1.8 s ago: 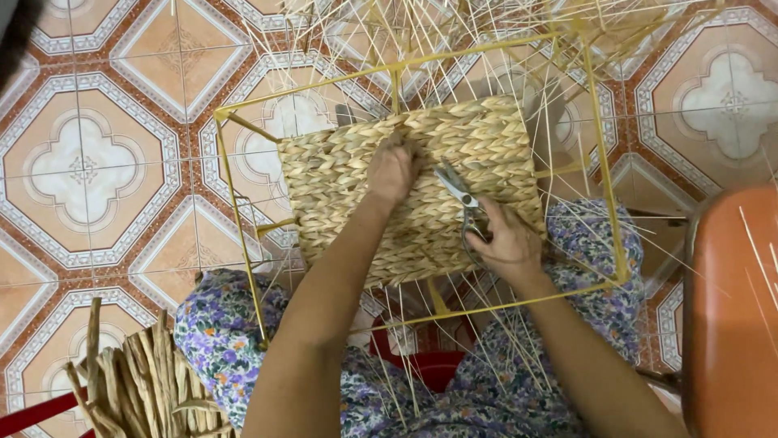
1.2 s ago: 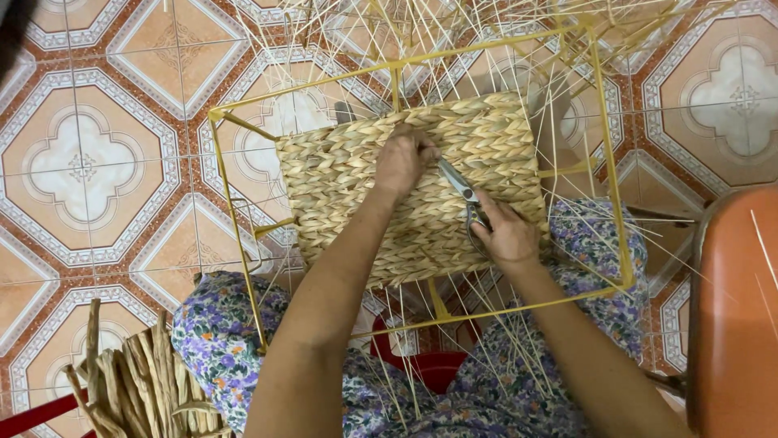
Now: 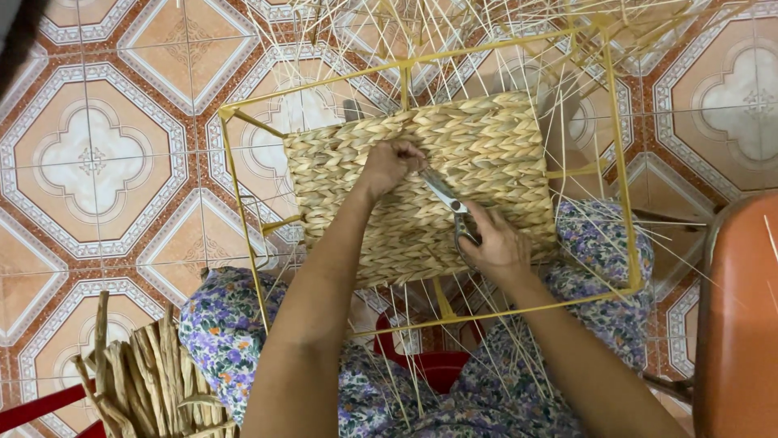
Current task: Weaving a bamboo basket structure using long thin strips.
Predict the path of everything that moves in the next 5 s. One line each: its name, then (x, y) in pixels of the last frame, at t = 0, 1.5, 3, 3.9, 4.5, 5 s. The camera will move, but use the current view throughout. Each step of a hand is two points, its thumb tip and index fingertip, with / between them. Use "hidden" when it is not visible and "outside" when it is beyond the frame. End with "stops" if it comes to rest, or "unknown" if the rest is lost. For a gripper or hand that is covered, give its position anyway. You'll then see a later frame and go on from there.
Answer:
metal scissors: (457, 207) (486, 170) (486, 194) (496, 191) (472, 183) (497, 219)
left hand: (425, 166)/(423, 160) (440, 119)/(444, 121) (449, 155)/(451, 148) (445, 135)/(445, 131) (434, 128)/(436, 126) (449, 179)/(446, 172)
right hand: (461, 242)/(468, 199) (481, 207)/(498, 164) (487, 229)/(494, 187) (494, 225)/(511, 187) (478, 217)/(486, 179) (497, 255)/(511, 213)

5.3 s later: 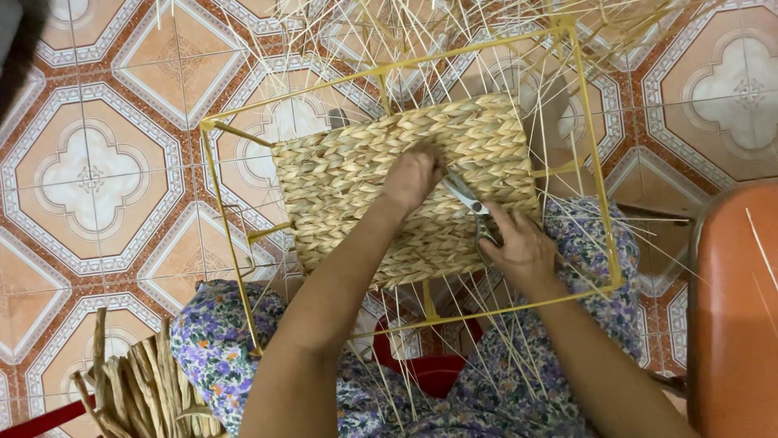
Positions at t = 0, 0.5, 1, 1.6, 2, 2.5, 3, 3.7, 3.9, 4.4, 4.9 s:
yellow wire basket frame with woven base: (406, 192) (406, 187) (414, 192) (414, 192) (414, 192) (394, 195) (420, 290) (431, 298) (428, 292) (481, 322) (425, 279)
metal scissors: (477, 208) (489, 204) (549, 286) (571, 318) (569, 326) (593, 334) (749, 425) (702, 397) (671, 380) (650, 363) (639, 362)
left hand: (439, 171)/(438, 164) (420, 149)/(418, 148) (465, 234)/(471, 228) (327, 229)/(333, 213) (284, 352)/(252, 318) (289, 347)/(289, 326) outside (119, 339)/(164, 328) (136, 322)/(182, 300) (407, 396)/(416, 382) (558, 287)/(567, 272)
right hand: (481, 245)/(489, 200) (483, 237)/(488, 204) (546, 329)/(565, 283) (573, 363)/(586, 315) (575, 371)/(587, 321) (601, 381)/(612, 333) outside/(747, 404) outside/(718, 387) outside/(694, 375) outside/(674, 368) (638, 428)/(663, 365)

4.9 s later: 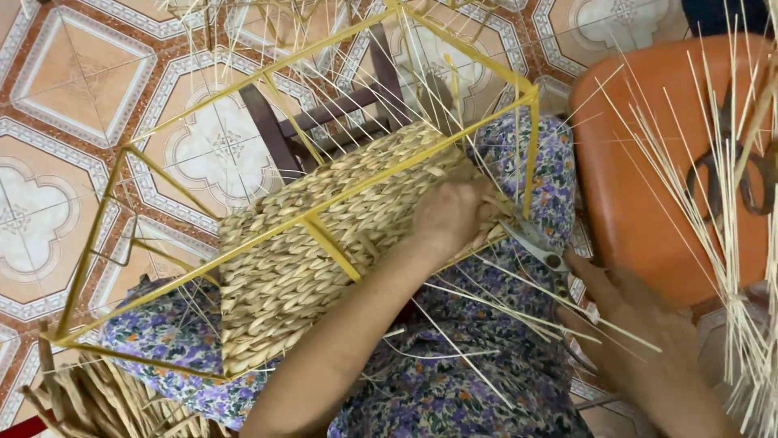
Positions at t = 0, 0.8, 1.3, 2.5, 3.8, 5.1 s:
yellow wire basket frame with woven base: (359, 237) (349, 239) (347, 237) (358, 234) (351, 225) (358, 219)
metal scissors: (552, 260) (535, 255) (531, 249) (535, 248) (528, 256) (476, 262)
short dried fibre offcuts: hidden hidden hidden hidden (443, 245) (413, 217)
left hand: (478, 215)/(484, 200) (492, 212)/(491, 202) (478, 210)/(482, 206) (456, 213)/(454, 204) (425, 262)/(432, 226) (414, 239)/(413, 230)
right hand: (559, 316)/(571, 258) (547, 301)/(554, 253) (538, 296)/(546, 249) (563, 298)/(545, 243) (564, 299)/(538, 246) (518, 296)/(481, 251)

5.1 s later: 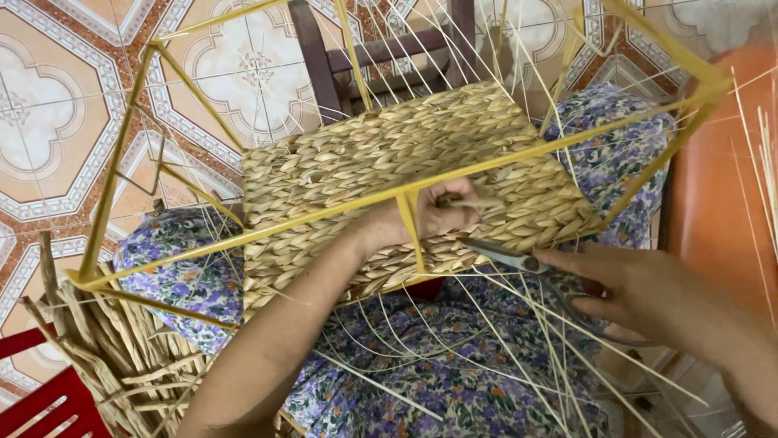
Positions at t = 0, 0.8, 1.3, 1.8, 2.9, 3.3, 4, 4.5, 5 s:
metal scissors: (530, 263) (555, 247) (551, 254) (552, 240) (562, 234) (581, 232) (551, 222) (557, 219) (543, 226)
short dried fibre offcuts: (474, 203) (477, 196) (458, 143) (460, 182) (473, 149) (498, 147) (498, 149) (483, 150) (462, 169)
left hand: (472, 228)/(470, 218) (492, 216)/(493, 205) (482, 182)/(480, 183) (457, 205)/(464, 197) (477, 168)/(481, 160) (509, 177)/(508, 169) (512, 180)/(511, 171) (492, 144)/(473, 145) (464, 178)/(463, 162)
right hand: (573, 307)/(538, 251) (597, 298)/(573, 235) (589, 303)/(563, 246) (591, 291)/(566, 224) (596, 303)/(572, 233) (601, 294)/(598, 231) (570, 274)/(566, 216) (577, 283)/(571, 213) (567, 278)/(561, 211)

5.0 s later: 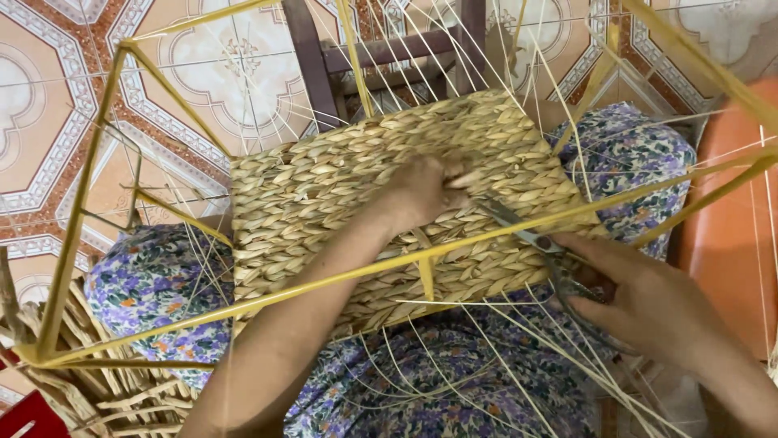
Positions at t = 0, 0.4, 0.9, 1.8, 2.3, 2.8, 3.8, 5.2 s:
yellow wire basket frame with woven base: (408, 217) (409, 214) (409, 208) (410, 207) (411, 209) (403, 207) (390, 209) (395, 209)
metal scissors: (543, 243) (520, 232) (522, 245) (512, 281) (495, 283) (500, 247) (464, 239) (391, 213)
short dried fibre offcuts: (462, 180) (451, 174) (418, 222) (409, 212) (404, 207) (364, 228) (389, 217) (323, 183)
left hand: (464, 189)/(464, 172) (453, 196)/(451, 177) (415, 229)/(426, 209) (420, 257)/(413, 213) (411, 267)/(427, 226) (364, 235)/(351, 218) (394, 232)/(393, 199) (331, 192)/(317, 187)
right hand: (565, 298)/(562, 229) (545, 284)/(540, 233) (545, 295)/(532, 234) (564, 327)/(520, 264) (540, 328)/(495, 271) (542, 298)/(512, 231) (505, 279)/(482, 233) (426, 248)/(402, 209)

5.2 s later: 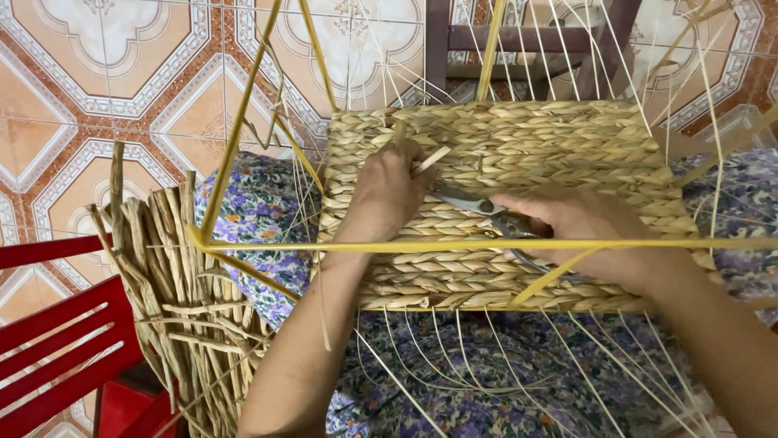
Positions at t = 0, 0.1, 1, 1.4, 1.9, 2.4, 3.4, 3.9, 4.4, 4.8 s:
metal scissors: (489, 207) (490, 207) (513, 208) (498, 204) (484, 204) (462, 202) (609, 247) (656, 317) (542, 303) (540, 297)
short dried fibre offcuts: (429, 161) (431, 160) (428, 166) (396, 141) (413, 181) (412, 186) (46, 303) hidden hidden hidden
left hand: (435, 172)/(421, 164) (435, 172)/(420, 168) (439, 177)/(420, 145) (405, 153)/(399, 149) (392, 189)/(392, 177) (387, 186)/(398, 170) (120, 323)/(77, 297) (400, 349)/(437, 321) (431, 277)/(430, 267) (437, 273)/(434, 268)
right hand: (520, 252)/(499, 205) (519, 253)/(499, 206) (540, 247)/(523, 197) (524, 243)/(505, 201) (509, 240)/(489, 195) (493, 240)/(471, 199) (629, 313)/(622, 247) (671, 364)/(653, 305) (591, 371)/(557, 288) (591, 364)/(555, 286)

